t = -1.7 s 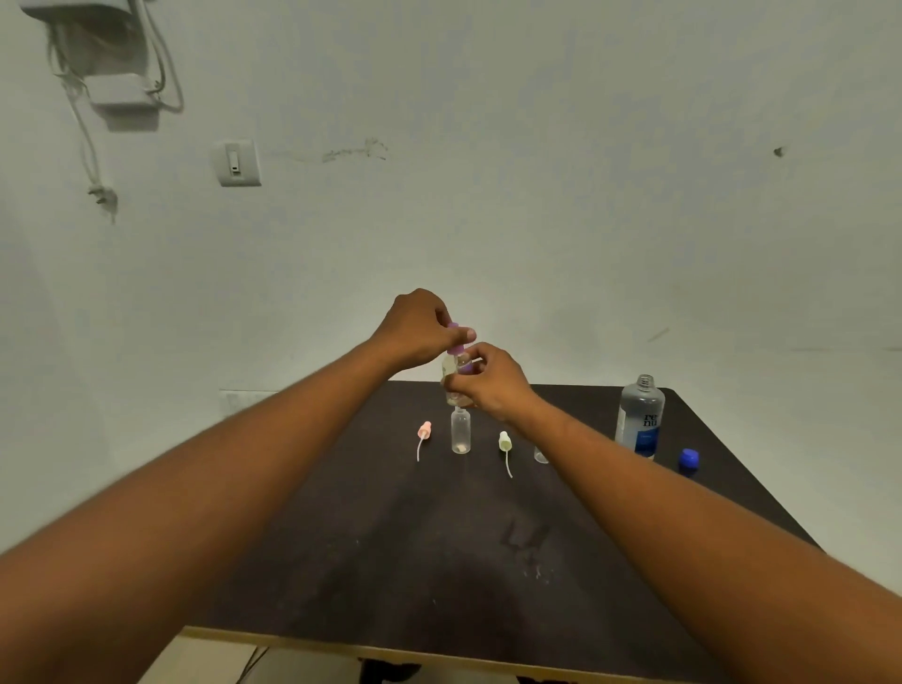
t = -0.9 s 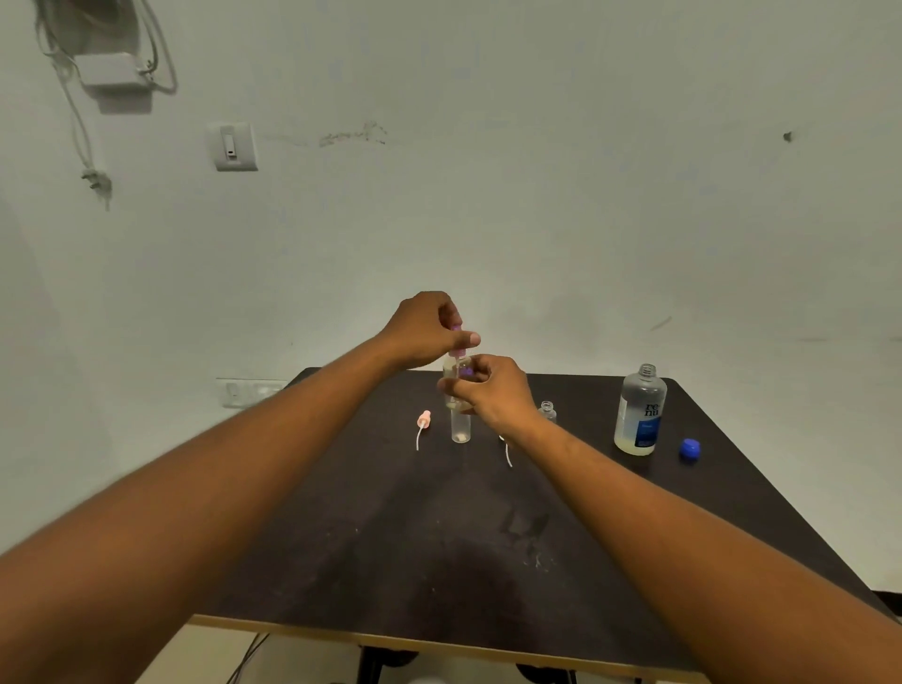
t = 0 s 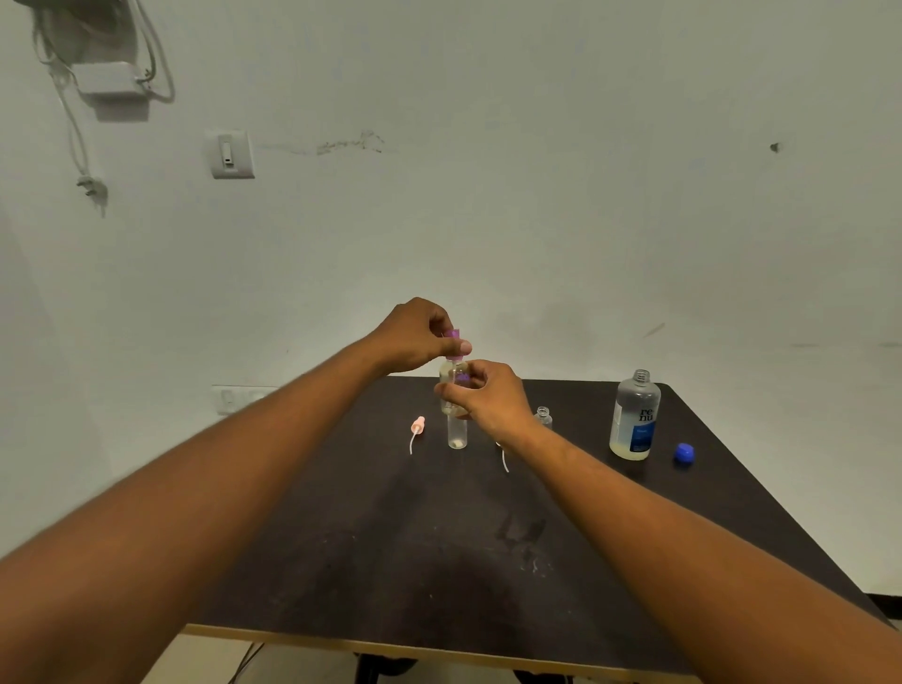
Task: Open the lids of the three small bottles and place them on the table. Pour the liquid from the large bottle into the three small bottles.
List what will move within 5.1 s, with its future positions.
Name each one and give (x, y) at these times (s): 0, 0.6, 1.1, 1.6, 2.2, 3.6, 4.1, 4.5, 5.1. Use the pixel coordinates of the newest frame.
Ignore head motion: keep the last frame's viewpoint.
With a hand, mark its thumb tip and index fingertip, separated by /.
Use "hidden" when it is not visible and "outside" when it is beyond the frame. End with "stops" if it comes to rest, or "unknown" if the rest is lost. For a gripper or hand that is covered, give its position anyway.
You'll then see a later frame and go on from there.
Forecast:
purple spray cap with tube: (455, 343) (452, 337) (429, 291) (360, 284) (340, 376) (352, 419) stops
small bottle with purple label: (454, 386) (451, 382) (446, 380) (418, 385) (376, 411) (375, 422) stops
left hand: (468, 346)/(453, 346) (452, 358)/(455, 346) (432, 302)/(427, 299) (363, 296)/(362, 295) (342, 381)/(338, 389) (355, 424)/(356, 413) (357, 425)/(351, 410) (356, 422)/(337, 402) (381, 416)/(365, 383)
right hand: (437, 386)/(448, 377) (434, 379)/(446, 372) (428, 383)/(442, 376) (401, 390)/(415, 383) (362, 417)/(378, 409) (363, 429)/(378, 407) (364, 427)/(390, 396) (366, 414)/(396, 382) (428, 421)/(459, 380)

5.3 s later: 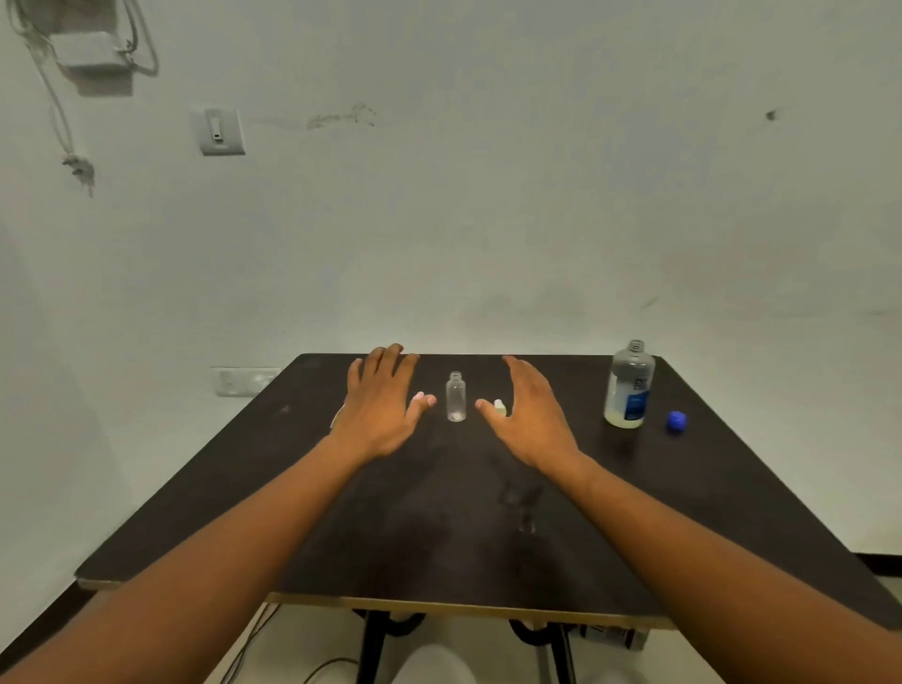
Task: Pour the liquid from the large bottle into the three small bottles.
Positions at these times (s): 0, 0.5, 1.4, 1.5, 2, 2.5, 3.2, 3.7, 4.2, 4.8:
large clear bottle with blue label: (629, 385) (629, 385) (626, 388) (625, 388) (627, 388) (625, 398) (599, 400) (600, 393) (602, 385) (601, 379)
left hand: (435, 394)/(418, 359) (543, 389)/(518, 343) (565, 390)/(526, 352) (565, 394)/(527, 360) (556, 396)/(547, 397) (550, 394)/(539, 391) (558, 399)/(553, 388) (553, 398)/(544, 389) (550, 401)/(541, 393) (547, 405)/(537, 399)
right hand: (483, 399)/(514, 354) (597, 387)/(644, 340) (595, 381)/(626, 368) (600, 383)/(623, 370) (602, 383)/(625, 368) (600, 399)/(616, 374) (583, 426)/(576, 384) (585, 423)/(580, 379) (593, 420)/(584, 374) (595, 416)/(580, 365)

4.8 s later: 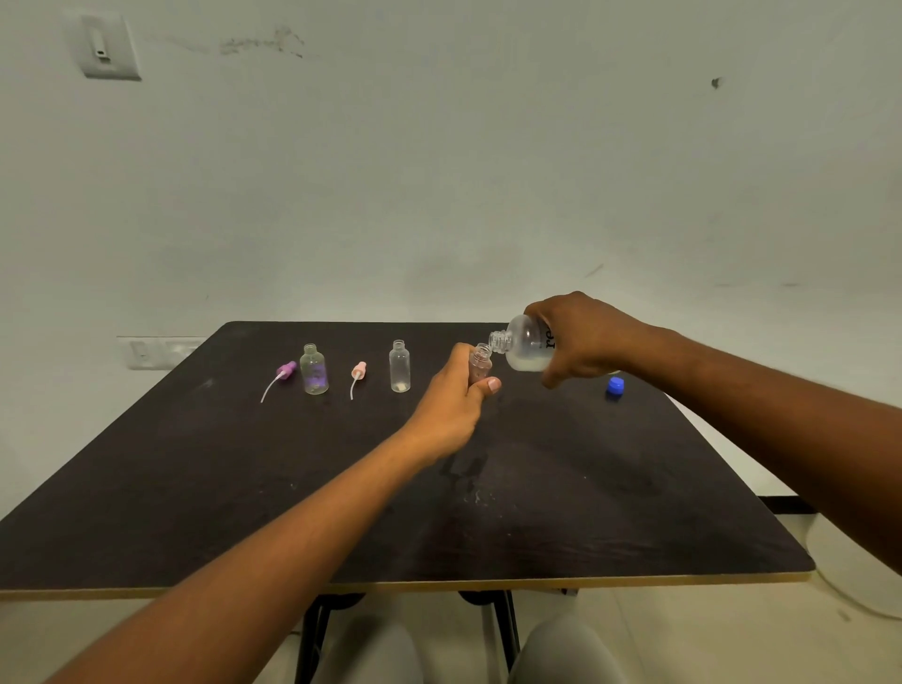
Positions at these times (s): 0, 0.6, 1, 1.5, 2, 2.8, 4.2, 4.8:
large clear bottle with blue label: (550, 346) (551, 342) (552, 340) (552, 337) (553, 335) (553, 347) (561, 357) (528, 340)
left hand: (495, 373)/(484, 367) (497, 374)/(488, 370) (498, 376)/(489, 371) (499, 375)/(491, 368) (502, 374)/(494, 363) (500, 365)/(492, 356) (496, 373)/(480, 350) (434, 353)/(408, 319)
right hand: (542, 384)/(528, 331) (546, 378)/(529, 324) (549, 376)/(531, 327) (550, 374)/(530, 324) (552, 372)/(534, 324) (539, 378)/(536, 336) (536, 361)/(547, 335) (497, 345)/(509, 318)

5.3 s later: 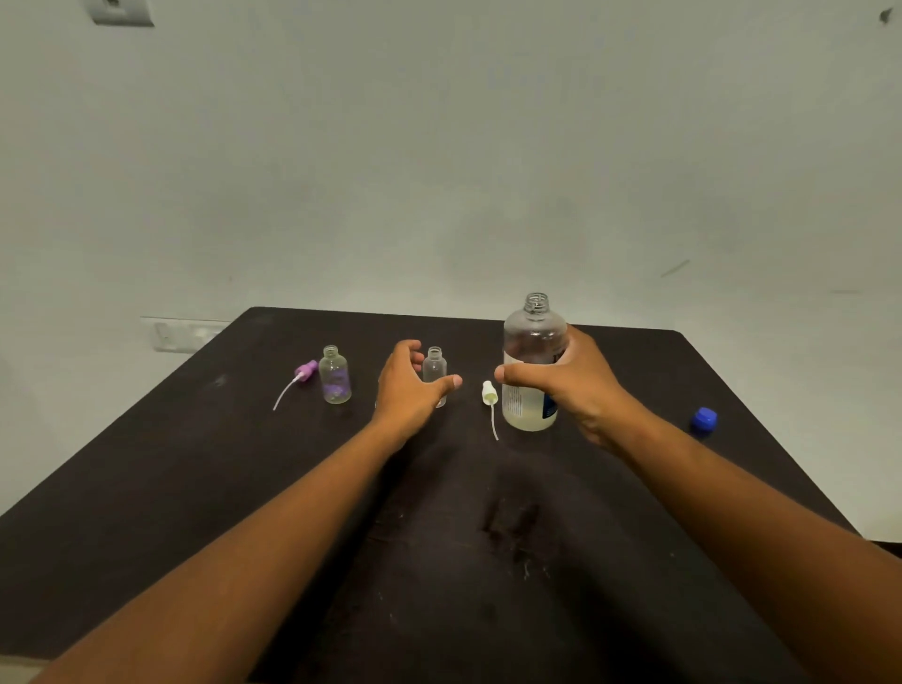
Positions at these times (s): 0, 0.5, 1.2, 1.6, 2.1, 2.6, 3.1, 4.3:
small clear bottle: (434, 377) (443, 384) (512, 410) (518, 410) (515, 417) stops
large clear bottle with blue label: (533, 365) (541, 374) (610, 403) (617, 396) (625, 383) (621, 370) (621, 363) (618, 358)
left hand: (458, 378)/(420, 345) (458, 383)/(451, 378) (530, 411)/(524, 395) (542, 411)/(536, 397) (539, 416)/(528, 400) (538, 419)/(525, 398) (539, 417)/(524, 394) (537, 417)/(520, 391)
right hand: (499, 373)/(512, 339) (511, 384)/(523, 344) (578, 443)/(576, 382) (586, 443)/(586, 377) (605, 434)/(602, 368) (604, 426)/(599, 355) (612, 422)/(602, 350) (614, 416)/(599, 348)

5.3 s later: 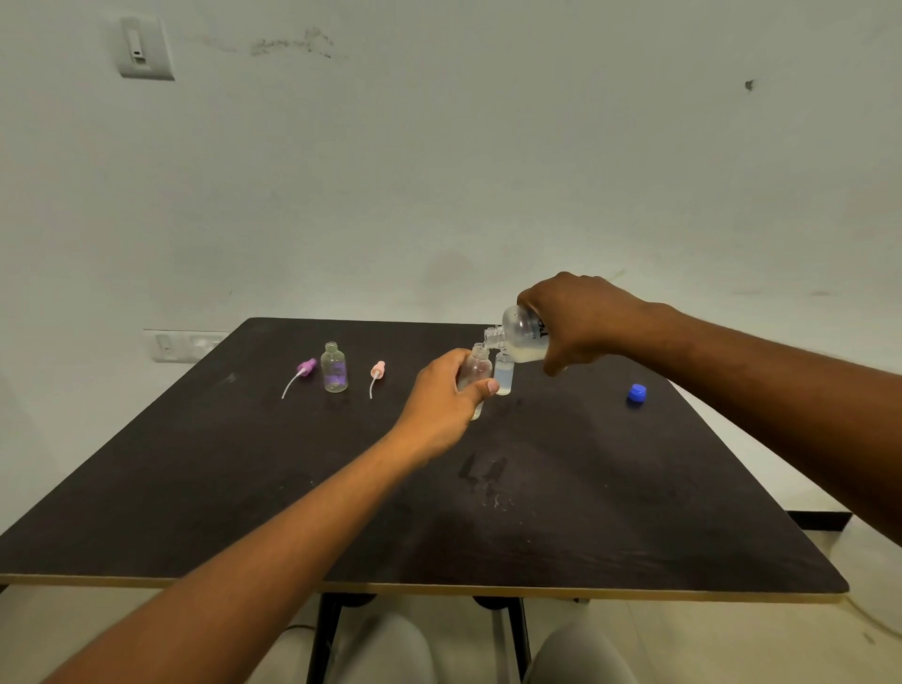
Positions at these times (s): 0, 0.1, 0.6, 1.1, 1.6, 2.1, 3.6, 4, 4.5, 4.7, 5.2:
small bottle with purple label: (334, 368) (334, 368) (334, 368) (334, 368) (334, 368) (334, 368) (374, 377) (456, 379) (484, 377) (484, 376) (478, 383)
small clear bottle: (475, 379) (474, 377) (465, 363) (440, 344) (428, 352) stops
large clear bottle with blue label: (547, 331) (545, 332) (527, 346) (505, 341) (506, 337) (501, 344) (483, 384) (554, 378) (554, 367) (550, 364) (551, 356)
left hand: (494, 378)/(484, 366) (493, 378)/(483, 366) (483, 366)/(476, 359) (455, 359)/(444, 347) (440, 367)/(426, 355) (423, 381)/(394, 347) (386, 381)/(376, 361) (466, 387)/(455, 355) (494, 386)/(479, 351) (493, 385)/(477, 352) (487, 393)/(472, 360)
right hand: (548, 371)/(536, 327) (546, 372)/(536, 328) (510, 379)/(513, 341) (478, 349)/(488, 323) (480, 342)/(492, 319) (472, 350)/(483, 324) (458, 395)/(464, 359) (524, 392)/(526, 352) (530, 397)/(532, 352) (526, 397)/(529, 350) (539, 394)/(536, 346)

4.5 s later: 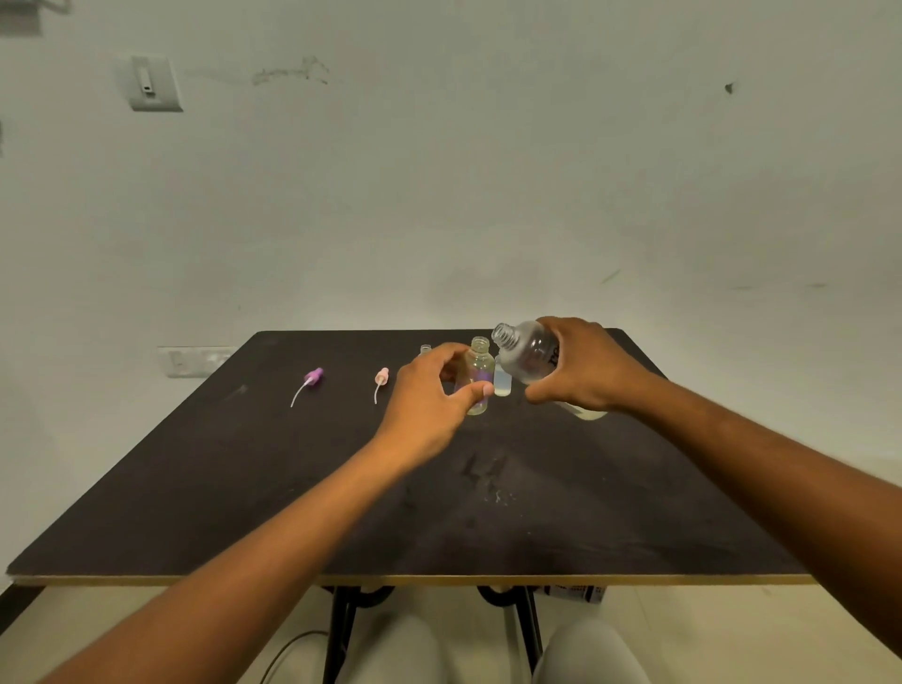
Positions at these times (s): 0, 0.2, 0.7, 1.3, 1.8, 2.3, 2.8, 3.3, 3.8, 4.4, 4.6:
small bottle with purple label: (479, 377) (479, 376) (474, 383) (471, 387) (472, 392) (471, 392) (471, 391) (470, 389) stops
large clear bottle with blue label: (545, 365) (542, 362) (542, 355) (536, 344) (535, 341) (531, 339) (531, 337) (528, 332) (525, 328) stops
left hand: (488, 385)/(474, 353) (488, 383)/(472, 353) (483, 391)/(468, 362) (479, 395)/(463, 364) (483, 400)/(466, 370) (482, 398)/(463, 368) (482, 397)/(463, 368) (480, 393)/(459, 363) stops
right hand: (524, 394)/(524, 352) (520, 394)/(522, 350) (532, 391)/(528, 346) (533, 385)/(527, 340) (539, 384)/(527, 340) (540, 379)/(524, 335) (542, 376)/(525, 332) (541, 372)/(521, 330) (537, 367)/(518, 324) stops

